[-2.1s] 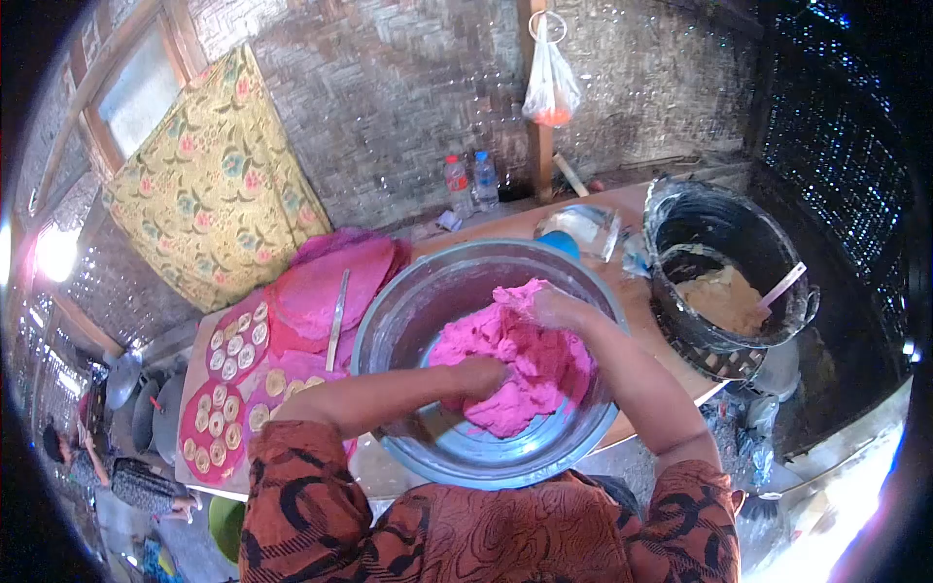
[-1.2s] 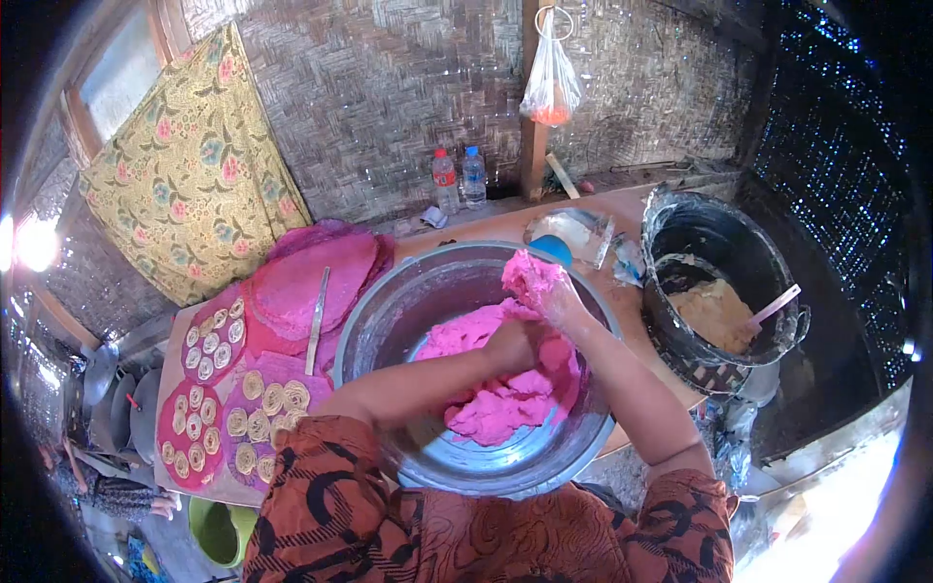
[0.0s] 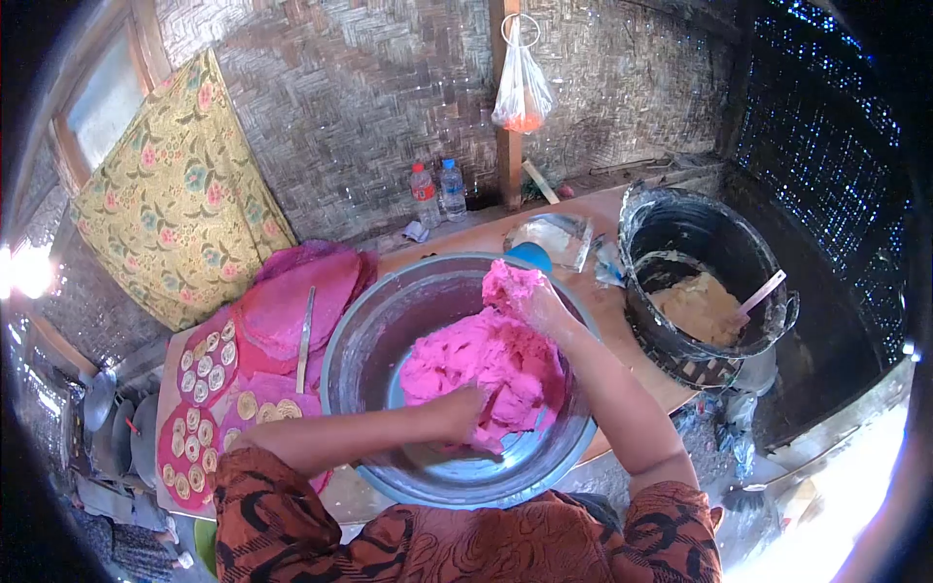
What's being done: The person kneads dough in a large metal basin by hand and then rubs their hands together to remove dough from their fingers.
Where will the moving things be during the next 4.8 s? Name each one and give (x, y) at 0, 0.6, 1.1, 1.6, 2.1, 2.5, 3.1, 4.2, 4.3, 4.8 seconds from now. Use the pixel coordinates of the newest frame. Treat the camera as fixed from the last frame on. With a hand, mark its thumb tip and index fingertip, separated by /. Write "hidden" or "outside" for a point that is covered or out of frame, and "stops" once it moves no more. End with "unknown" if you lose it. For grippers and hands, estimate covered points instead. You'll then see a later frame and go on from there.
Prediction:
left hand: (496, 447)/(513, 391) (541, 380)/(542, 354) (458, 415)/(465, 357) (507, 342)/(495, 319) (428, 403)/(447, 383) (448, 385)/(461, 376) (484, 401)/(491, 385) (480, 371)/(470, 321) (490, 353)/(477, 326) (421, 428)/(446, 402)
right hand: (497, 272)/(496, 292) (488, 279)/(489, 297) (490, 297)/(480, 287) (477, 306)/(477, 300) (486, 312)/(474, 289) (486, 315)/(469, 292) (490, 319)/(465, 299) (489, 300)/(473, 286) (490, 305)/(473, 289) (496, 317)/(476, 290)

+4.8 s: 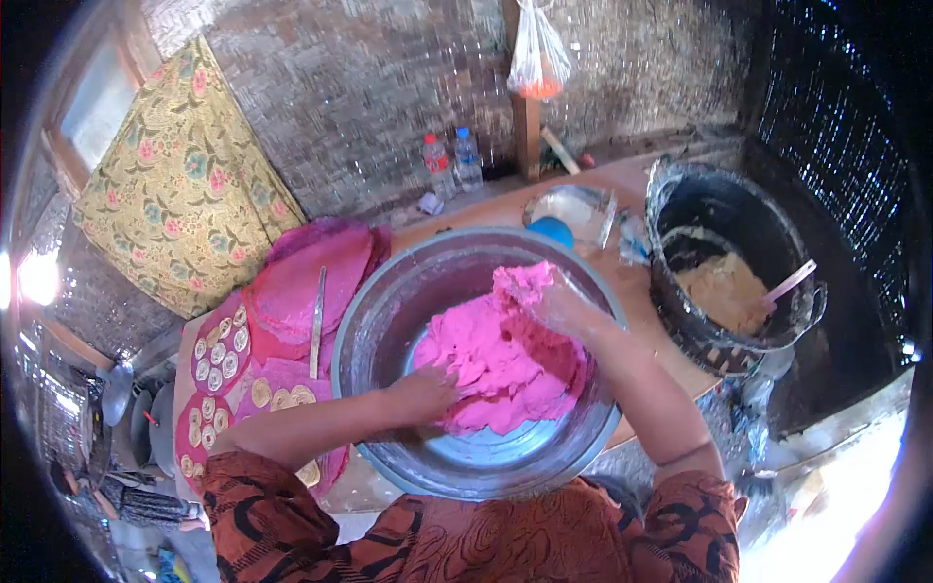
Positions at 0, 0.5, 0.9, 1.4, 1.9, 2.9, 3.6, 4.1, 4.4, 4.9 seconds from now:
left hand: (437, 418)/(463, 390) (470, 396)/(498, 377) (496, 379)/(506, 339) (543, 344)/(539, 318) (464, 419)/(476, 392) (455, 375)/(453, 340) (481, 371)/(476, 349) (504, 349)/(504, 331) (470, 358)/(476, 343) (454, 371)/(451, 336)
right hand: (516, 302)/(494, 273) (513, 286)/(502, 267) (522, 280)/(503, 258) (523, 286)/(502, 266) (505, 285)/(508, 284) (503, 372)/(507, 368) (529, 370)/(532, 364) (529, 357)/(536, 347) (521, 354)/(529, 348) (486, 350)/(499, 338)

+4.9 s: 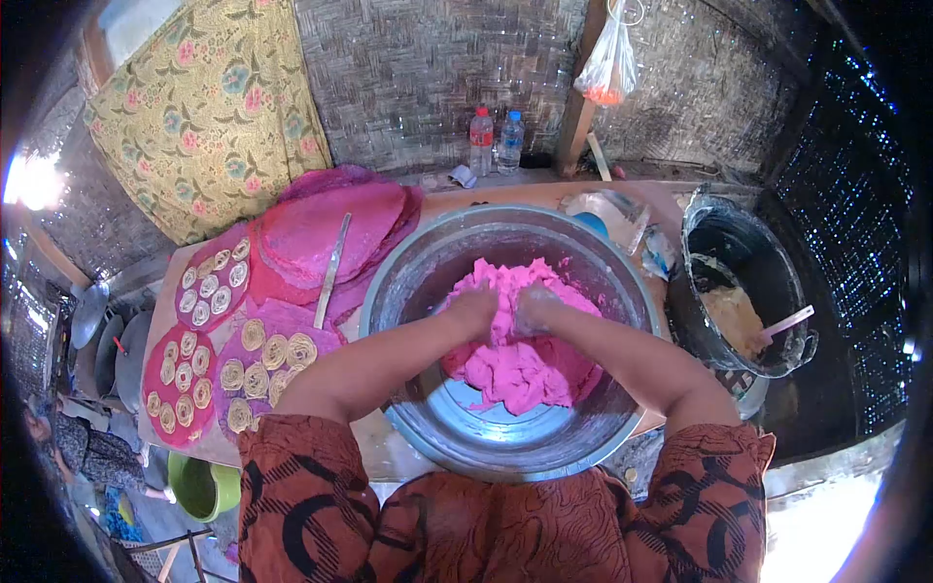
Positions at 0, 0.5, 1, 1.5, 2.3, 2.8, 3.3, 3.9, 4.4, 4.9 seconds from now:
left hand: (484, 344)/(485, 309) (505, 328)/(513, 311) (541, 325)/(545, 308) (486, 372)/(498, 348) (496, 345)/(496, 334) (509, 333)/(493, 299) (519, 310)/(513, 280) (493, 358)/(497, 315) (534, 349)/(518, 313) (524, 312)/(524, 300)
right hand: (516, 329)/(529, 320) (556, 351)/(557, 345) (570, 340)/(569, 337) (554, 383)/(557, 378) (541, 331)/(549, 331) (537, 326)/(549, 320) (531, 308)/(543, 304) (586, 361)/(590, 356) (562, 330)/(565, 328) (554, 346)/(563, 342)

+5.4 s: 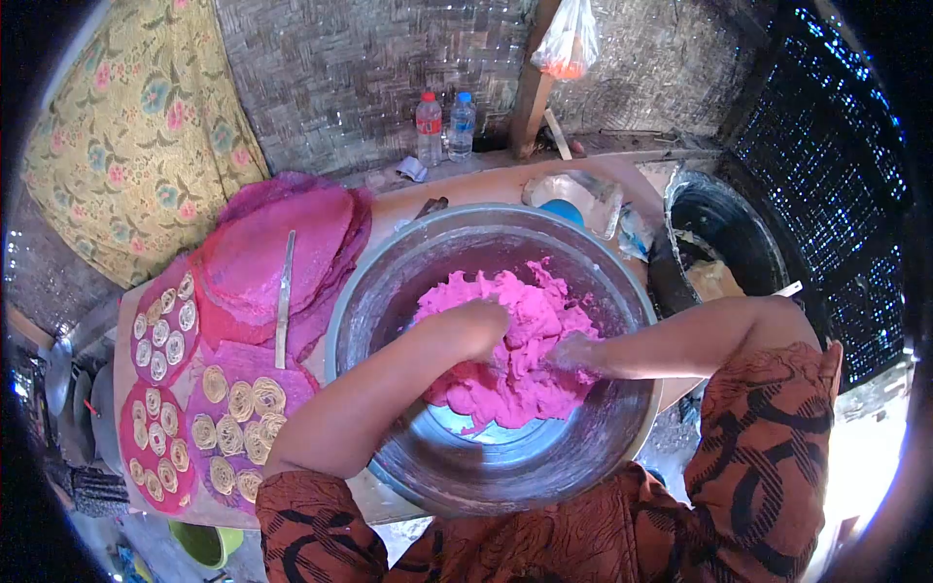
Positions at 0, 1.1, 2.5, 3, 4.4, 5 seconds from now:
pink dough: (510, 350) (502, 339) (506, 349) (500, 330) (500, 337) (513, 348)
left hand: (489, 365)/(486, 331) (476, 301)/(495, 279) (475, 300)/(475, 294) (512, 397)/(501, 376) (480, 245)/(487, 253) (504, 360)/(486, 327)
right hand: (540, 367)/(542, 366) (441, 386)/(441, 373) (507, 309)/(517, 305) (540, 386)/(539, 384) (494, 254)/(483, 254) (551, 371)/(574, 366)

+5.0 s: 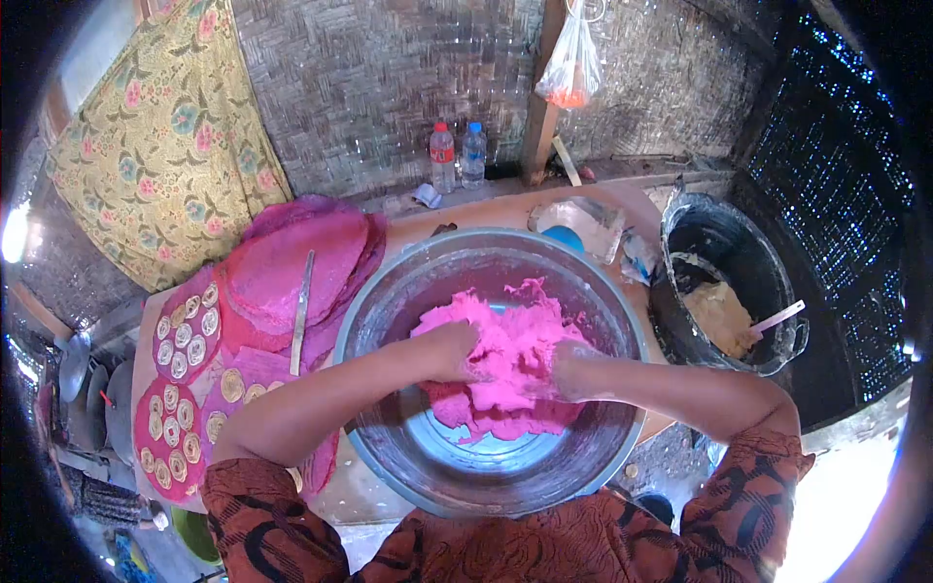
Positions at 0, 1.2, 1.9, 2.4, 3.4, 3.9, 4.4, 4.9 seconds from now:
left hand: (493, 375)/(481, 345) (461, 421)/(469, 385) (472, 340)/(468, 338) (488, 381)/(468, 329) (505, 432)/(508, 376) (533, 337)/(531, 327) (463, 308)/(466, 278) (504, 325)/(498, 314)
right hand: (540, 388)/(563, 383) (556, 409)/(574, 401) (522, 360)/(527, 358) (515, 347)/(523, 337) (572, 404)/(571, 402) (552, 354)/(555, 349) (535, 419)/(550, 402) (446, 391)/(432, 376)

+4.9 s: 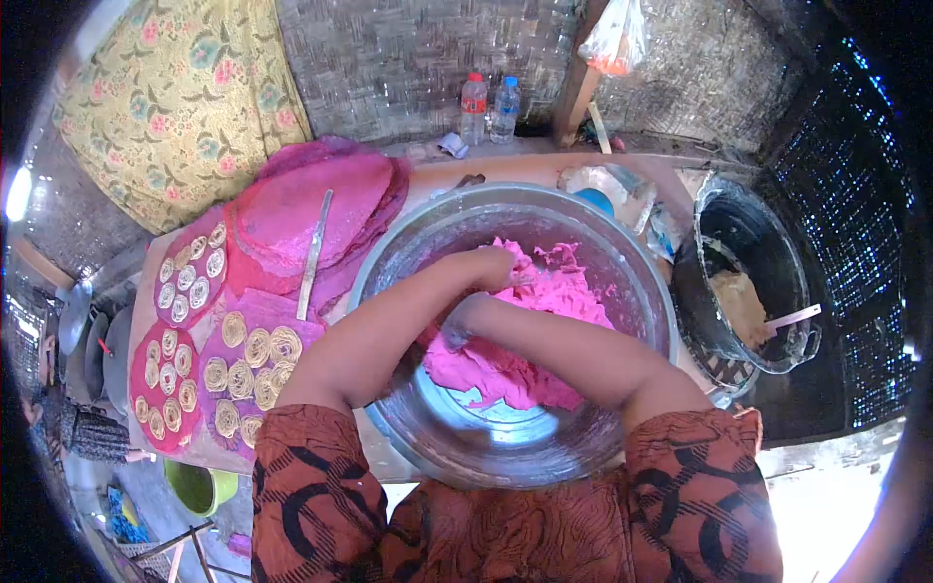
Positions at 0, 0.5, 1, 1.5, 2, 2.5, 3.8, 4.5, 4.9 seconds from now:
pink dough: (522, 318) (525, 328) (520, 332) (523, 334) (521, 319) (524, 332) (520, 337) (518, 332) (508, 326)
left hand: (529, 283)/(522, 271) (514, 300)/(496, 285) (492, 302)/(488, 296) (495, 314)/(497, 302) (489, 286)/(495, 282) (489, 299)/(491, 295) (487, 302)/(496, 294) (502, 308)/(494, 298) (499, 291)/(494, 283)
right hand: (461, 347)/(446, 330) (561, 391)/(565, 385) (532, 293)/(541, 290) (534, 400)/(535, 391) (471, 346)/(476, 338) (582, 393)/(586, 389) (582, 324)/(577, 337) (552, 383)/(559, 376) (510, 356)/(510, 351)

